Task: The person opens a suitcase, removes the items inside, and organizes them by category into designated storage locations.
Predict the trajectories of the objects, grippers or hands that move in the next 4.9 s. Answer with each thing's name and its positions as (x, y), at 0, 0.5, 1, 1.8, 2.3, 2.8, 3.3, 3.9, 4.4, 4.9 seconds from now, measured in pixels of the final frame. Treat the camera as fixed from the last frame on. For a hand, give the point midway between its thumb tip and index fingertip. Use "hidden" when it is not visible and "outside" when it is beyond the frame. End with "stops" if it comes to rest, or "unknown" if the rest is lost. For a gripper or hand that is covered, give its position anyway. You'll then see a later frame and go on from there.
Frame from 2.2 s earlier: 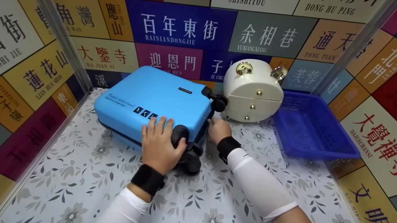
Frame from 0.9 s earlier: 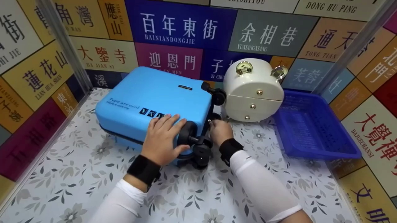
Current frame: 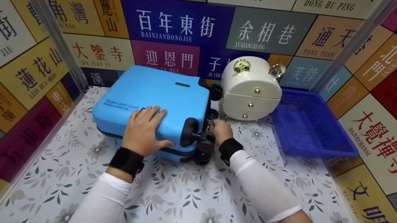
left hand: (174, 124) (176, 124) (181, 123) (146, 119) (150, 121) (147, 120) (139, 120) (146, 126) (146, 127) (149, 127)
right hand: (213, 122) (212, 123) (213, 125) (216, 133) (218, 134) (220, 137) (219, 137) (220, 128) stops

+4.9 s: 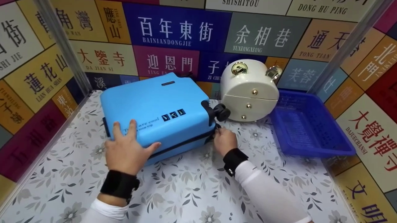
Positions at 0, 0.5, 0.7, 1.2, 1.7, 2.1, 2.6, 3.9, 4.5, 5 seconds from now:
left hand: (150, 128) (154, 129) (155, 127) (157, 126) (162, 133) (169, 133) (170, 133) (171, 131) (170, 130) (153, 130)
right hand: (219, 130) (220, 128) (219, 129) (218, 129) (222, 125) (222, 125) (220, 126) (215, 129) (230, 119) (237, 117)

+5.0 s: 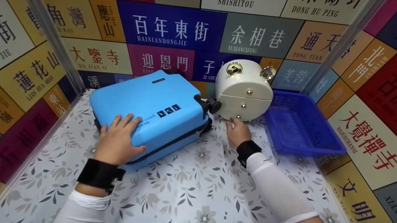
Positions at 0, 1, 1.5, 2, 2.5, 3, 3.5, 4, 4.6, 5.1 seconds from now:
light blue wheeled suitcase: (150, 113) (146, 114) (146, 116) (146, 116) (146, 111) (146, 110) (146, 110) (156, 108) (164, 111) (164, 111)
left hand: (148, 129) (207, 105) (209, 108) (206, 112) (195, 132) (190, 128) (188, 123) (175, 127) (178, 128) (219, 114)

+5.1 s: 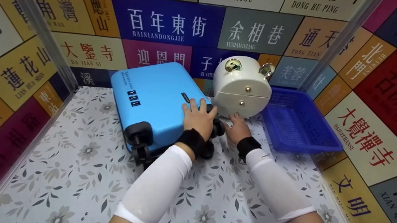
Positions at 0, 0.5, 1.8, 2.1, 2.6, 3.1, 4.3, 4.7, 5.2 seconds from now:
light blue wheeled suitcase: (161, 109) (163, 109) (172, 105) (173, 104) (174, 102) stops
left hand: (218, 111) (220, 118) (214, 130) (216, 130) (217, 126) (210, 124) (200, 134) (199, 134) (194, 129)
right hand: (230, 116) (231, 117) (230, 121) (229, 121) (229, 121) (227, 122) (225, 123) stops

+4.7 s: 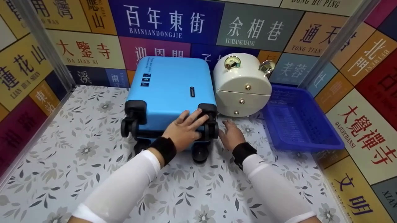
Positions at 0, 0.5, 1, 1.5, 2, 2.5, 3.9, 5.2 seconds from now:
light blue wheeled suitcase: (172, 100) (171, 98) (167, 95) (162, 94) (166, 95) (159, 94) (135, 97) (131, 105)
left hand: (198, 133) (193, 128) (182, 116) (174, 111) (177, 115) (158, 112) (116, 109) (96, 113)
right hand: (224, 122) (224, 124) (224, 123) (223, 123) (215, 133) (219, 130) (222, 122) (221, 123)

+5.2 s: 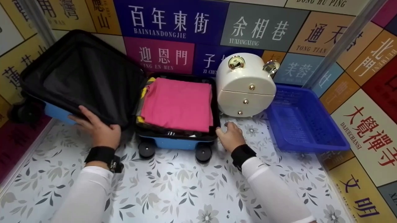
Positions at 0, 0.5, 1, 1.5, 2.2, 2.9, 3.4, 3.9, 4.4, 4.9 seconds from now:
left hand: (101, 113) (98, 114) (97, 116) (111, 106) (156, 105) (161, 105) (163, 101) (165, 98) stops
right hand: (225, 123) (225, 123) (225, 124) (225, 119) (209, 108) (205, 113) (206, 107) (206, 102) (212, 97) (209, 103)

